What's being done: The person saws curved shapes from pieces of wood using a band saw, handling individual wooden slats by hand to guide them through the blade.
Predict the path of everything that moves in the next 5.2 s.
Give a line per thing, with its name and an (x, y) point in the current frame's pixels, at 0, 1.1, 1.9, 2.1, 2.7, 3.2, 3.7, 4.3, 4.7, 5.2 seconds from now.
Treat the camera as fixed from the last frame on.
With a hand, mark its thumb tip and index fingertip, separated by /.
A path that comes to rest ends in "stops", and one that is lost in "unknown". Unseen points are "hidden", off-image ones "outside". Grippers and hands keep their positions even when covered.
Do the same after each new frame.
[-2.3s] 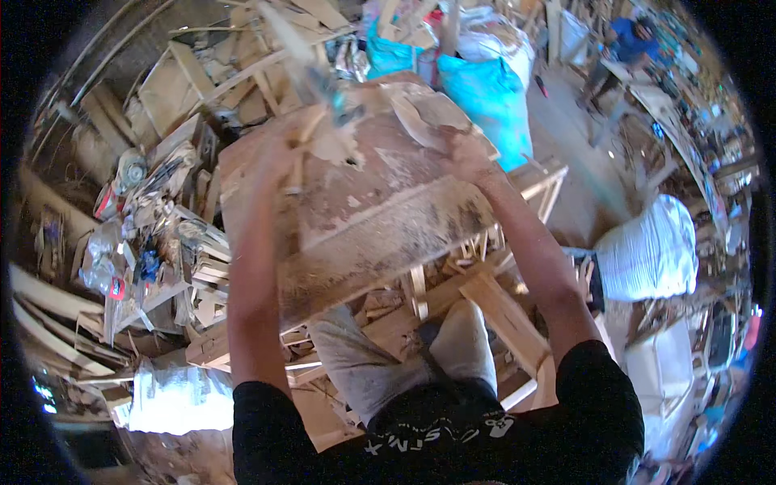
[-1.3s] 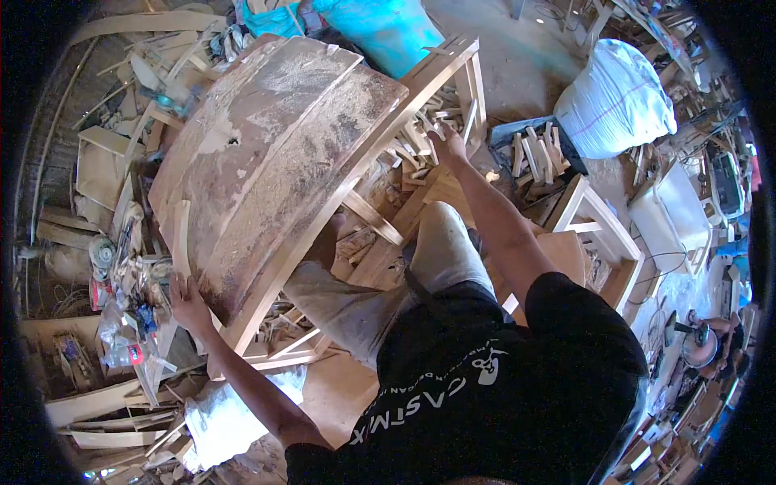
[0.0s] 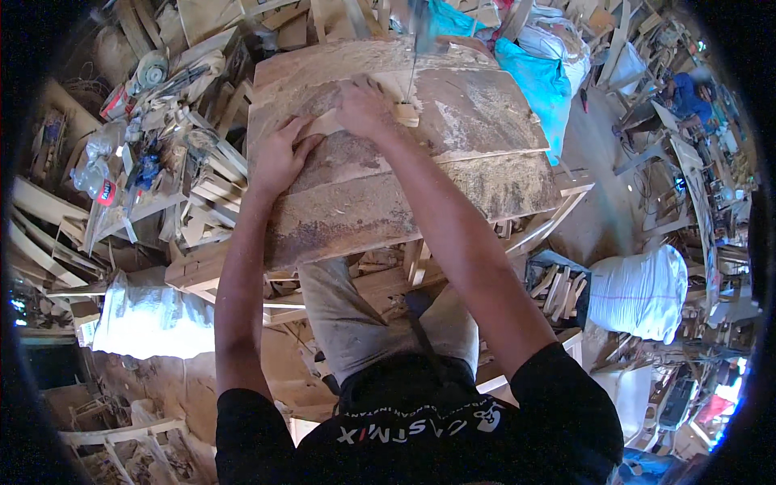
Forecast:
narrow curved wooden slat: (349, 118) (355, 108) (358, 108) (359, 106) (355, 105) (354, 102) (356, 103) (353, 103) (351, 104) (347, 98)
left hand: (317, 138)/(307, 118) (320, 126)/(312, 106) (322, 127)/(315, 107) (325, 127)/(318, 107) (324, 127)/(316, 107) (324, 122)/(318, 99) (323, 122)/(317, 103) (321, 124)/(314, 104) stops
right hand: (339, 100)/(343, 87) (339, 89)/(348, 74) (339, 91)/(344, 69) (340, 89)/(346, 68) (339, 94)/(343, 78) (334, 91)/(340, 71) (342, 91)/(346, 72) (336, 89)/(341, 71) stops

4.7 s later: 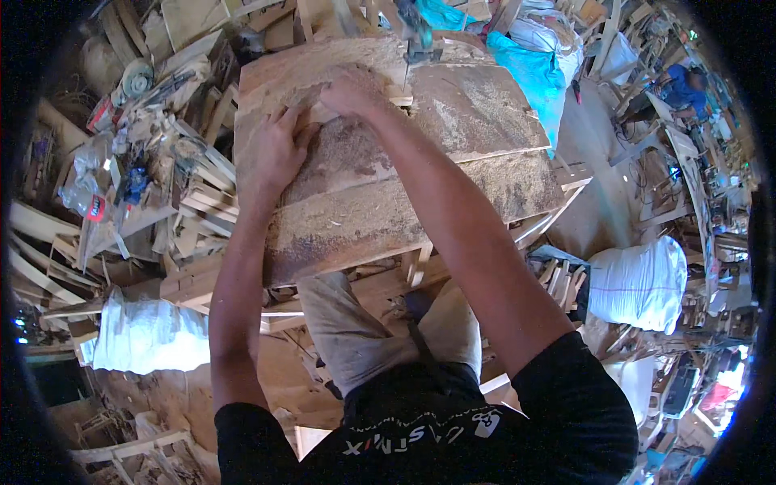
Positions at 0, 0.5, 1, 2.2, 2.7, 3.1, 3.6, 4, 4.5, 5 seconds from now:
narrow curved wooden slat: (344, 104) (341, 98) (337, 96) (368, 186) (358, 146) (347, 126) (344, 114) (349, 111) stops
left hand: (311, 129)/(303, 107) (308, 127)/(301, 107) (307, 126)/(301, 104) (326, 176)/(321, 147) (325, 165)/(315, 142) (327, 148)/(312, 121) (326, 132)/(308, 111) (327, 127)/(308, 105) (323, 127)/(307, 104) (329, 128)/(312, 100)
right hand: (323, 91)/(329, 73) (325, 92)/(333, 75) (326, 87)/(333, 72) (399, 197)/(397, 174) (333, 124)/(341, 115) (307, 131)/(330, 92) (307, 118)/(330, 77) (311, 109)/(331, 74) (324, 99)/(332, 75) (327, 99)/(330, 76)

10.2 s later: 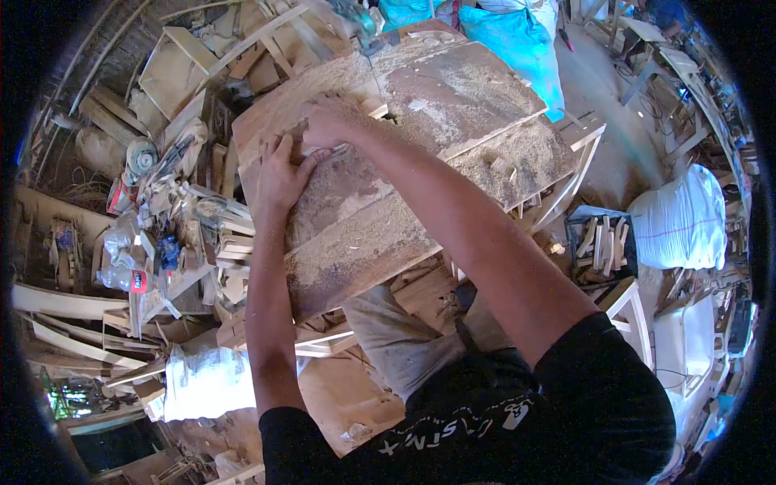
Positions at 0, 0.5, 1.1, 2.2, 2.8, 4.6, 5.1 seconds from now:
narrow curved wooden slat: (329, 132) (324, 135) (302, 148) (410, 236) (440, 259) hidden hidden
left hand: (323, 155)/(294, 138) (319, 160)/(293, 149) (278, 182)/(260, 166) (387, 279)/(423, 267) (425, 294)/(443, 280) unknown
right hand: (312, 136)/(308, 109) (306, 140)/(304, 116) (423, 241)/(404, 221) (511, 317)/(506, 306) (509, 314)/(503, 305) (604, 346)/(615, 345) (586, 373)/(589, 383)

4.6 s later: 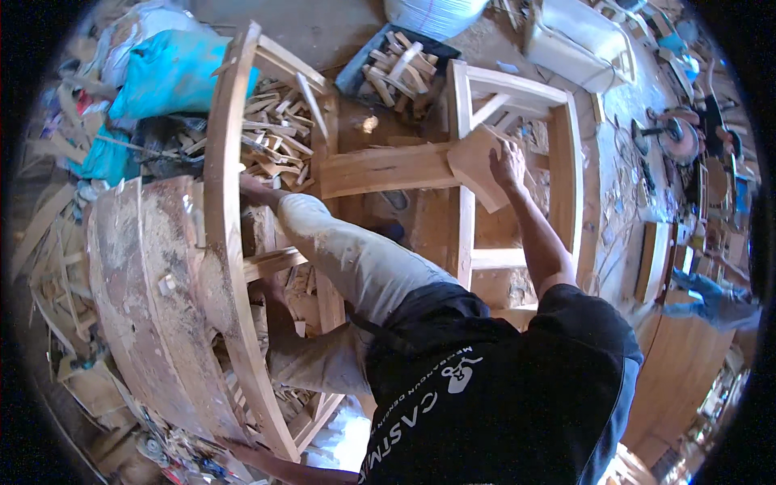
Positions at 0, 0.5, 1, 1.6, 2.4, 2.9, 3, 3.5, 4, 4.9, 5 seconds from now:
wide curved wooden block: (484, 167) (490, 166) (408, 128) (214, 451) (187, 379) (178, 368) (179, 367) (170, 379) (166, 370) (164, 363) (163, 363)
right hand: (489, 151)/(500, 136) (509, 180)/(524, 180) (449, 158)/(440, 153) (298, 354)/(285, 343) (233, 307)/(213, 296) (169, 249)/(141, 248) (170, 291)/(137, 284) (185, 348)/(152, 331) (176, 340)/(147, 326) (166, 325)/(141, 317) (165, 321)/(140, 314)

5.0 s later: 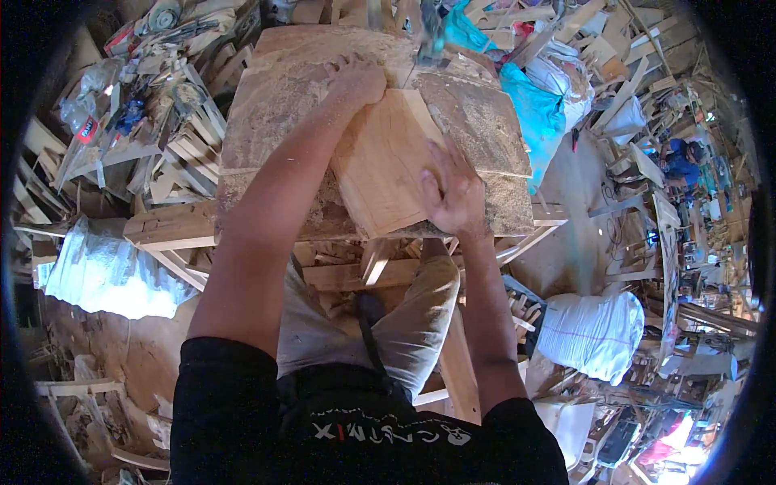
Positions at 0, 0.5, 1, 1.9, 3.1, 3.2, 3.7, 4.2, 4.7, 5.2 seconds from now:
left hand: (373, 80)/(366, 60) (373, 81)/(365, 60) (376, 80)/(368, 65) (380, 71)/(372, 55) (376, 72)/(370, 59) (374, 72)/(369, 59) (380, 65)/(373, 56) stops
right hand: (423, 176)/(434, 143) (432, 176)/(439, 145) (442, 174)/(443, 142) (447, 170)/(446, 139) (442, 166)/(443, 134) (441, 165)/(442, 134) (445, 162)/(444, 131) (443, 160)/(444, 130) (444, 156)/(443, 127) (442, 154)/(442, 124)

